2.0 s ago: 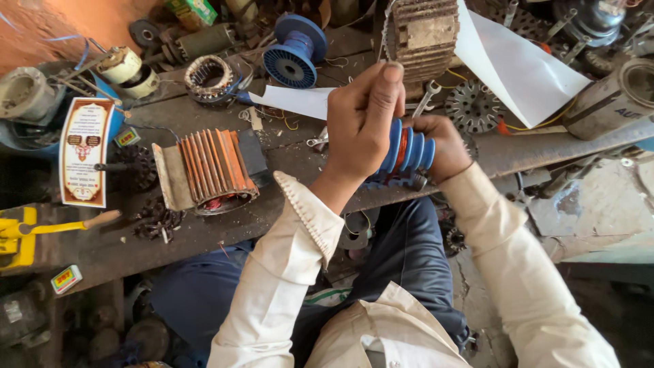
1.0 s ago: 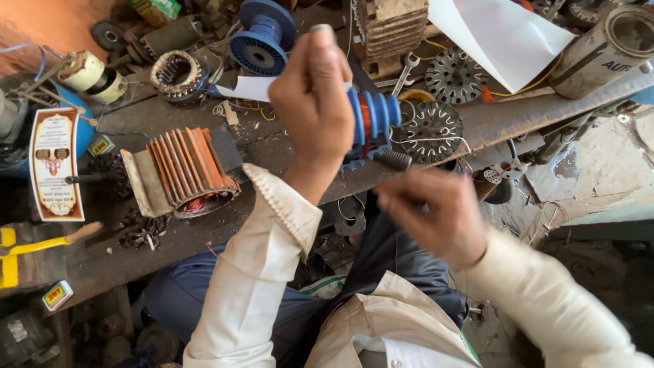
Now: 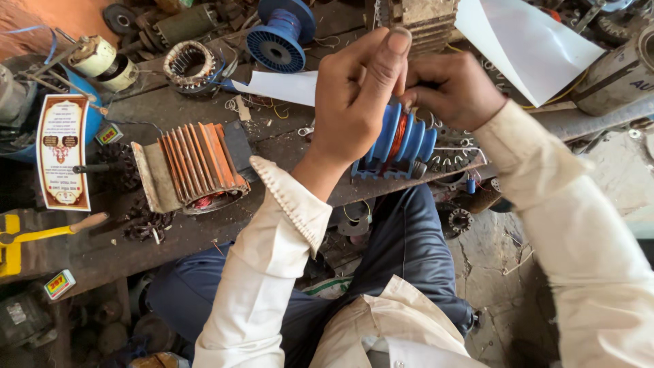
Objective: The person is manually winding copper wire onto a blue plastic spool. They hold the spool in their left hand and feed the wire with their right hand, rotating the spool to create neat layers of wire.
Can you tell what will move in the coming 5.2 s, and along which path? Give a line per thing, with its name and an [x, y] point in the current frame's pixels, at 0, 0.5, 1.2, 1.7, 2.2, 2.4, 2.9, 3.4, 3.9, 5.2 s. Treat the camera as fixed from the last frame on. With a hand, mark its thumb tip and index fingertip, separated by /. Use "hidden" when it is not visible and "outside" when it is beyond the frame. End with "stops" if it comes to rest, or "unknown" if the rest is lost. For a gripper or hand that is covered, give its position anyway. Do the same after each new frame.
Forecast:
blue stepped winding spool with metal handle: [394, 141] [403, 143] [406, 156] [394, 157] [387, 135] [413, 158] [442, 163] [420, 119] [409, 128] [383, 139]
thin copper wire: [398, 137] [398, 128] [409, 141] [404, 132] [388, 124] [409, 149] hidden hidden hidden [387, 127]
left hand: [396, 40]/[393, 89] [393, 41]/[403, 79] [415, 56]/[416, 95] [375, 57]/[398, 88] [353, 31]/[367, 66] [402, 63]/[406, 92] [429, 122]/[435, 113] [118, 206]/[90, 206] [267, 199]/[217, 163] [358, 93]/[375, 94]
right hand: [401, 103]/[399, 90] [379, 180]/[377, 188] [423, 109]/[421, 97] [401, 154]/[388, 150] [410, 302]/[401, 258] [455, 166]/[446, 165] [441, 122]/[424, 109] [408, 132]/[395, 119] [394, 120]/[386, 109] [401, 120]/[386, 106]

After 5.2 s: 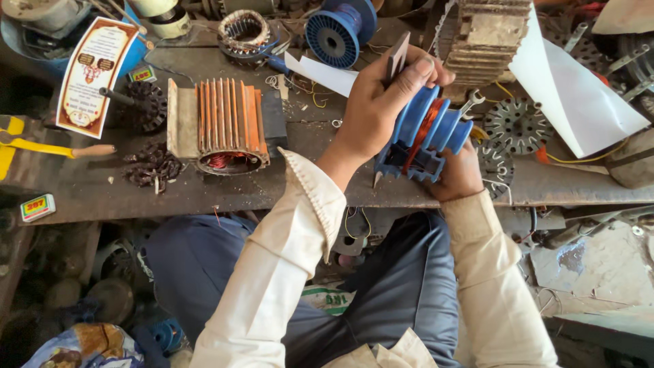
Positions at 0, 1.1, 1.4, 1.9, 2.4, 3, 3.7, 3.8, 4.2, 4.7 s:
blue stepped winding spool with metal handle: [424, 131] [459, 121] [476, 147] [466, 144] [462, 143] [469, 141] [482, 123] [482, 124] [494, 132] [494, 169]
thin copper wire: [424, 129] [458, 112] [475, 145] [462, 141] [455, 142] [448, 140] [462, 118] [466, 119] [485, 129] [481, 162]
left hand: [425, 66]/[436, 75] [457, 56]/[440, 67] [472, 98]/[470, 103] [479, 97]/[469, 99] [516, 42]/[479, 80] [514, 38]/[481, 84] [529, 19]/[494, 44] [531, 15]/[496, 38] [531, 32]/[508, 46] [514, 97]/[507, 103]
right hand: [440, 124]/[428, 110] [459, 284]/[461, 262] [522, 129]/[522, 129] [472, 102]/[469, 99] [467, 130]/[452, 121] [430, 156]/[426, 163] [406, 319]/[402, 287] [404, 341]/[403, 304] [441, 346]/[458, 318] [588, 80]/[574, 74]

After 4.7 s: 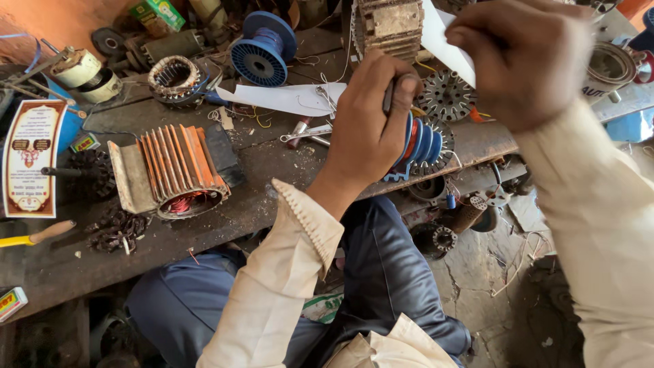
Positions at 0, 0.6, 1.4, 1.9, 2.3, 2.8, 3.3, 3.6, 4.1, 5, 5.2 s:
blue stepped winding spool with metal handle: [415, 143] [403, 133] [414, 128] [398, 121] [403, 118] [398, 119] [405, 116] [406, 121] [401, 116] [400, 115] [417, 120]
thin copper wire: [412, 139] [397, 129] [408, 127] [392, 126] [404, 116] [393, 127] [406, 112] [403, 127] [400, 115] [398, 115] [417, 118]
left hand: [410, 77]/[408, 83] [401, 52]/[404, 61] [403, 63]/[401, 71] [381, 50]/[379, 62] [387, 53]/[384, 62] [387, 48]/[387, 59] [388, 48]/[386, 58] [394, 52]/[392, 65] [383, 51]/[381, 65] [382, 43]/[379, 61] [407, 56]/[402, 67]
right hand: [474, 47]/[460, 44] [376, 184]/[377, 192] [425, 69]/[419, 69] [374, 233]/[377, 235] [444, 142]/[437, 138] [382, 168]/[377, 181] [451, 136]/[434, 139] [394, 122]/[389, 120] [424, 212]/[418, 200] [393, 286]/[385, 245] [435, 156]/[430, 146]

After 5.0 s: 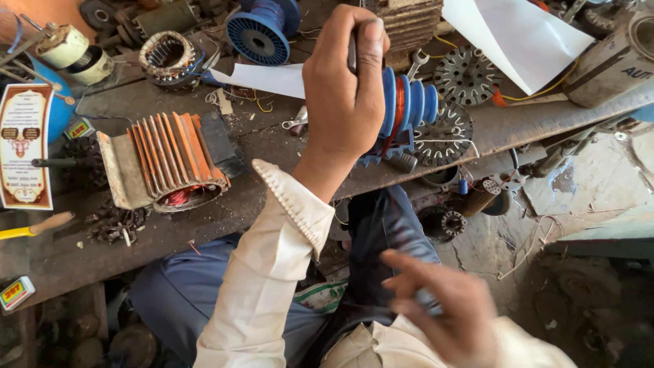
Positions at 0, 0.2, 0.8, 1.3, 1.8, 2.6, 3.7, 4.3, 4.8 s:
blue stepped winding spool with metal handle: [399, 110] [418, 117] [409, 119] [423, 123] [449, 138] [434, 121] [384, 114] [380, 101] [406, 132]
thin copper wire: [399, 105] [419, 113] [405, 113] [421, 120] [438, 129] [428, 116] [365, 110] [373, 93] [402, 125]
left hand: [378, 26]/[375, 46] [408, 42]/[402, 54] [398, 35]/[396, 52] [407, 48]/[404, 60] [456, 62]/[448, 74] [419, 46]/[413, 57] [351, 28]/[358, 50] [327, 17]/[337, 30] [387, 61]/[386, 73]
right hand: [390, 292]/[382, 250] [438, 157]/[433, 145] [373, 195]/[374, 205] [487, 108]/[463, 107] [392, 134]/[393, 111] [459, 114]/[447, 108] [391, 171]/[388, 159] [408, 350]/[390, 319] [423, 46]/[409, 48]

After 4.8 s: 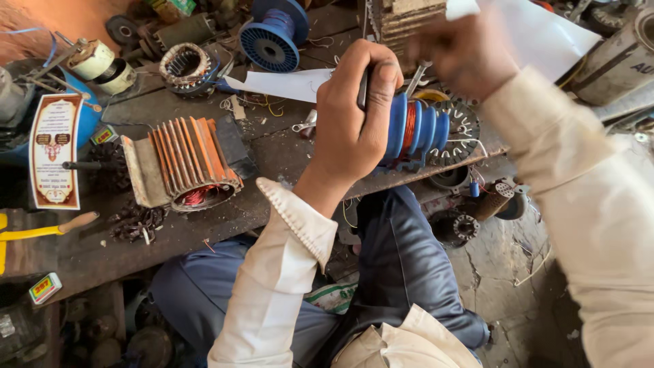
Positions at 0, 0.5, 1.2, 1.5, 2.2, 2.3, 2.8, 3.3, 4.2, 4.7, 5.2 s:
blue stepped winding spool with metal handle: [410, 131] [401, 115] [456, 149] [439, 137] [442, 133] [437, 134] [431, 137] [422, 127] [442, 131] [391, 118] [392, 143]
thin copper wire: [410, 127] [400, 115] [450, 146] [436, 127] [441, 126] [434, 129] [426, 131] [413, 120] [437, 128] [387, 114] [394, 138]
left hand: [389, 64]/[390, 75] [370, 44]/[375, 58] [461, 109]/[448, 103] [444, 85]/[434, 85] [438, 74]/[449, 43] [437, 75]/[446, 46] [434, 75]/[443, 61] [414, 62]/[423, 47] [438, 71]/[449, 48] [366, 56]/[364, 46] [373, 81]/[381, 56]
right hand: [429, 50]/[416, 52] [401, 279]/[391, 266] [414, 132]/[413, 110] [402, 189]/[395, 192] [459, 73]/[456, 69] [431, 97]/[427, 89] [410, 176]/[401, 179] [400, 194]/[395, 176] [429, 109]/[424, 99] [377, 237]/[375, 236] [424, 122]/[412, 118]

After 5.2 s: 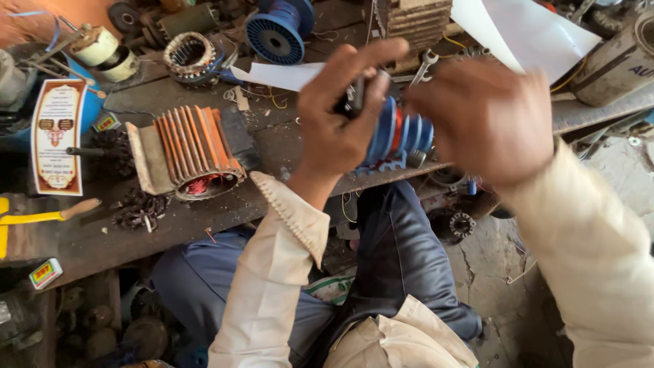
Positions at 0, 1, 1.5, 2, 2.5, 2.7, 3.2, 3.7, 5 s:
blue stepped winding spool with metal handle: [394, 135] [389, 111] [412, 130] [395, 125] [393, 107] [404, 120] [370, 114] [399, 117] [399, 123]
thin copper wire: [396, 130] [392, 108] [415, 131] [395, 126] [397, 102] [407, 118] [380, 119] [403, 114] [398, 125]
left hand: [378, 74]/[387, 49] [370, 56]/[376, 23] [412, 80]/[426, 50] [394, 65]/[405, 44] [378, 46]/[381, 13] [394, 64]/[402, 31] [355, 56]/[354, 26] [384, 62]/[391, 28] [391, 71]/[400, 34]
right hand: [426, 115]/[414, 111] [407, 227]/[400, 207] [408, 107]/[403, 98] [373, 168]/[373, 170] [428, 220]/[416, 205] [428, 87]/[424, 83] [373, 177]/[380, 188] [418, 136]/[418, 132] [411, 89]/[409, 85]

